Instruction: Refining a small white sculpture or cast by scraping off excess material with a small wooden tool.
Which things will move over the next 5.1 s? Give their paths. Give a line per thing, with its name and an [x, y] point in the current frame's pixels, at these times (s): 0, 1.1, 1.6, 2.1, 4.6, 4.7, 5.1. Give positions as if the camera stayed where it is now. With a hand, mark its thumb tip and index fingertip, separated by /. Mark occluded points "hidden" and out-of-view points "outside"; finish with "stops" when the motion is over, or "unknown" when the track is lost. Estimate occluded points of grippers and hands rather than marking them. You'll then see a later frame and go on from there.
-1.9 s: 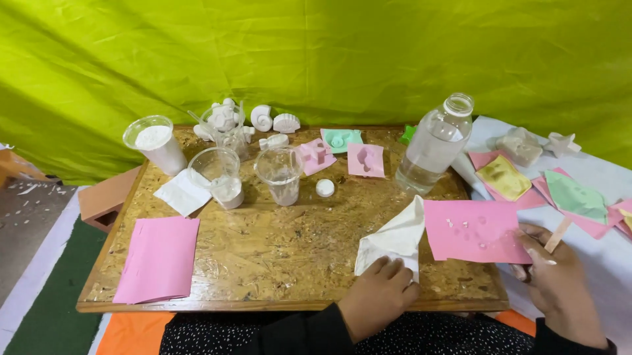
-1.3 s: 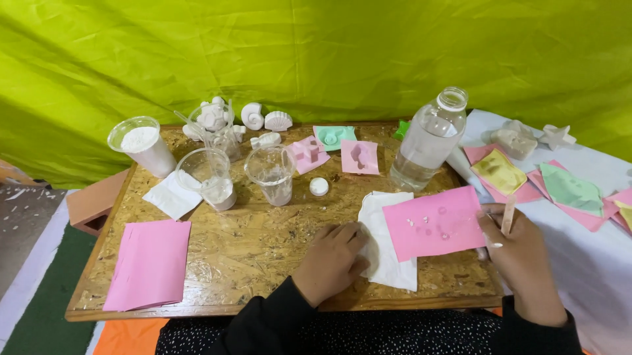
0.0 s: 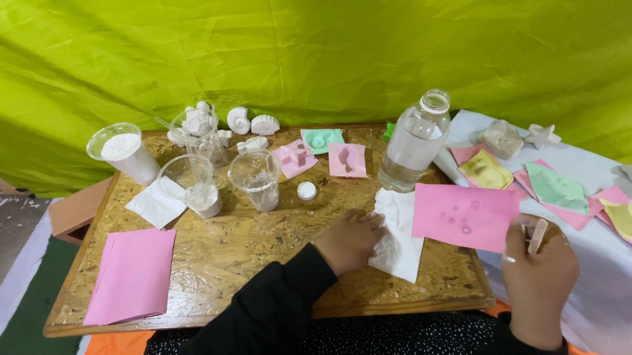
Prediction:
white paper towel: [398, 237] [435, 223] stops
pink sheet with wet spots: [466, 217] [342, 184] [332, 138] [334, 132] stops
wooden craft stick: [537, 237] [409, 183] [367, 144] hidden [419, 219] stops
yellow silicone shell mold: [619, 217] [619, 217] [619, 217] [619, 217] outside outside [416, 195]
plain pink sheet: [610, 206] [610, 206] [610, 206] [610, 206] outside outside [432, 197]
left hand: [372, 253]/[385, 232] [284, 250]/[294, 232] [246, 249]/[258, 241] [265, 244]/[275, 237] unknown
right hand: [520, 225]/[516, 224] [383, 186]/[378, 178] [359, 154]/[352, 140] [378, 199]/[385, 177] outside outside [415, 216]/[420, 176]

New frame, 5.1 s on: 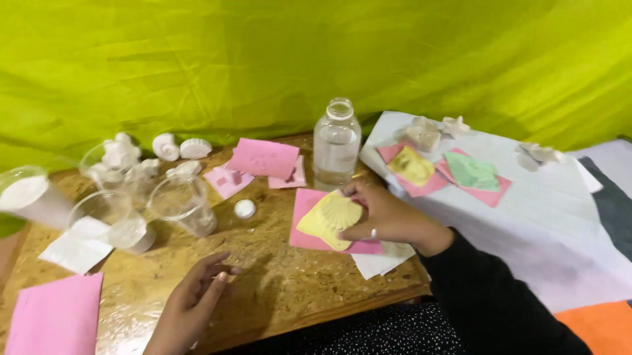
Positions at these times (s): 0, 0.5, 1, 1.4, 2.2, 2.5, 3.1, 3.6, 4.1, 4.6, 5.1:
pink sheet with wet spots: [264, 158] [264, 158] [264, 158] [264, 158] [251, 170] [242, 180] [158, 328] outside [50, 350] stops
yellow silicone shell mold: [331, 219] [253, 268] [257, 273] [260, 276] [264, 275] [264, 275] [264, 275] [260, 273] [266, 262] [271, 245] [266, 238]
plain pink sheet: [334, 223] [248, 273] [251, 277] [257, 279] stops
left hand: [223, 278]/[228, 255] [227, 287]/[219, 255] [232, 294]/[227, 268] [234, 298]/[228, 271] [228, 293]/[224, 271] [226, 293]/[222, 272] [127, 337]/[136, 318] outside [53, 343]/[35, 327] [233, 258]/[233, 235] [242, 238]/[245, 247]
right hand: [342, 236]/[341, 196] [264, 284]/[267, 247] [265, 288]/[257, 242] [266, 253]/[260, 236] [276, 190]/[275, 191] [274, 192]/[274, 191] [225, 334]/[218, 318] [259, 290]/[261, 256] [268, 270]/[270, 243] [290, 232]/[273, 236] [286, 212]/[283, 219]

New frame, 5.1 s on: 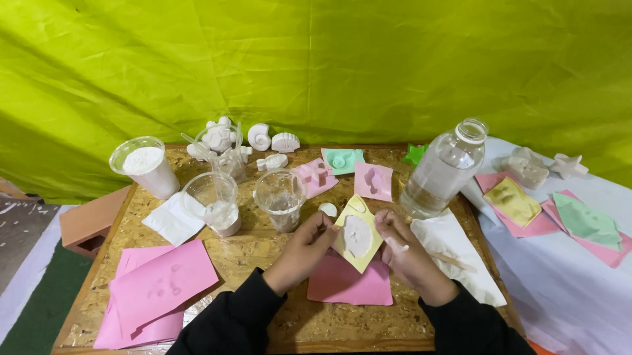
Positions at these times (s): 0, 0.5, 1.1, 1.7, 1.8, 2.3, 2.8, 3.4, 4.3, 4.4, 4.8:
yellow silicone shell mold: [357, 234] [355, 230] [358, 233] [357, 234] [357, 233] [355, 218] [347, 220] [355, 230] stops
white plaster shell cast: [357, 237] [353, 231] [358, 234] [358, 235] [358, 234] [352, 221] [348, 222] [355, 231] stops
left hand: [335, 226]/[335, 236] [327, 216]/[333, 229] [332, 218]/[337, 228] [332, 219]/[335, 228] [330, 219]/[334, 227] [325, 219]/[329, 225] [328, 215]/[322, 213] [330, 219]/[333, 220] [329, 220]/[337, 216] [329, 219]/[341, 217] [327, 218]/[333, 215]
right hand: [381, 213]/[372, 218] [372, 216]/[371, 223] [378, 217]/[380, 225] [379, 216]/[378, 222] [380, 216]/[378, 222] [387, 202]/[373, 219] [372, 231]/[372, 228] [380, 222]/[378, 224] stops

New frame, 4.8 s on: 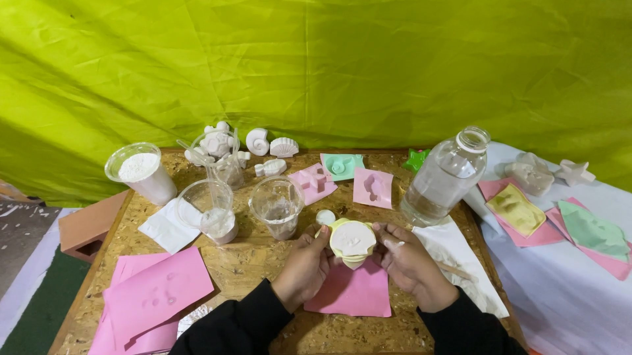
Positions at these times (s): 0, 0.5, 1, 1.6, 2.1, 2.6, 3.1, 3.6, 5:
yellow silicone shell mold: [353, 244] [346, 239] [344, 240] [339, 243] [339, 244] [337, 242] [335, 245] [336, 234] [350, 241]
white plaster shell cast: [353, 239] [355, 239] [354, 241] [354, 236] [354, 240] [356, 241] [357, 246] [363, 267] [359, 279]
left hand: [326, 229]/[331, 225] [340, 235]/[328, 223] [341, 238]/[327, 222] [337, 232]/[327, 221] [328, 231]/[325, 220] [326, 231]/[324, 219] [323, 230]/[322, 222] [328, 228]/[323, 214] [335, 237]/[336, 219]
right hand: [377, 230]/[371, 226] [374, 229]/[370, 229] [369, 233]/[364, 231] [359, 239]/[363, 224] [359, 240]/[358, 231] [363, 241]/[359, 231] [365, 246]/[362, 238] [365, 280]/[366, 259] [379, 279]/[391, 239]

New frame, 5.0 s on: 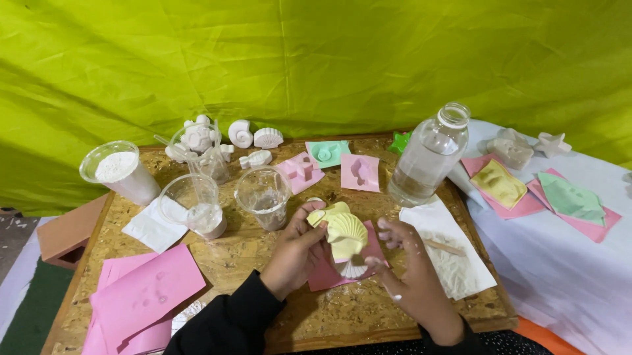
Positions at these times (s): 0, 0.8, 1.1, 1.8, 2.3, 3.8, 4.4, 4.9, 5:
wooden craft stick: [440, 247] [440, 247] [440, 247] [440, 247] [440, 247] [495, 236] [468, 245] [468, 243] [461, 245]
yellow silicone shell mold: [341, 229] [340, 227] [341, 229] [366, 206] [357, 213] stops
white plaster shell cast: [352, 265] [352, 265] [352, 265] [352, 265] [349, 265] [467, 245] [446, 240] [441, 243] [440, 244]
left hand: [325, 225]/[324, 207] [336, 231]/[320, 205] [331, 236]/[322, 207] [357, 278]/[345, 230] [354, 289]/[351, 248] [466, 229]/[462, 242] [432, 220]/[458, 238] [430, 223]/[449, 247] [430, 221]/[449, 249]
right hand: [370, 264]/[380, 223] [348, 233]/[354, 213] [349, 232]/[352, 217] [373, 210]/[379, 205] [366, 216]/[379, 206] [492, 260]/[493, 245] [470, 263]/[471, 257] [470, 260]/[467, 258] [466, 263]/[465, 258]

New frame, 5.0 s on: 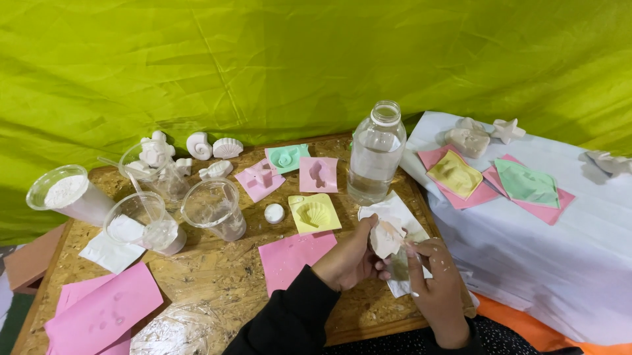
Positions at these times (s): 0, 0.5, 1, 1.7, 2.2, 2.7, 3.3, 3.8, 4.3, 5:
wooden craft stick: [399, 238] [406, 235] [399, 238] [403, 231] [402, 234] [401, 238] [412, 226] [403, 244] [387, 273] [348, 289]
white plaster shell cast: [386, 238] [388, 239] [387, 242] [388, 243] [391, 244] [392, 243] [385, 234] [393, 235] [367, 214] [347, 214]
left hand: [377, 215]/[395, 242] [378, 212]/[392, 249] [382, 215]/[391, 247] [380, 218]/[391, 252] [379, 216]/[402, 251] [380, 218]/[402, 254] [375, 215]/[393, 245] [378, 212]/[402, 216] [346, 199]/[372, 191] [332, 197]/[356, 193]
right hand: [411, 254]/[411, 249] [417, 252]/[415, 245] [411, 254]/[410, 250] [415, 248]/[413, 243] [414, 249]/[413, 246] [412, 254]/[410, 249] [422, 246]/[422, 244] [415, 261]/[412, 252] [383, 286]/[390, 268] [352, 299]/[357, 290]

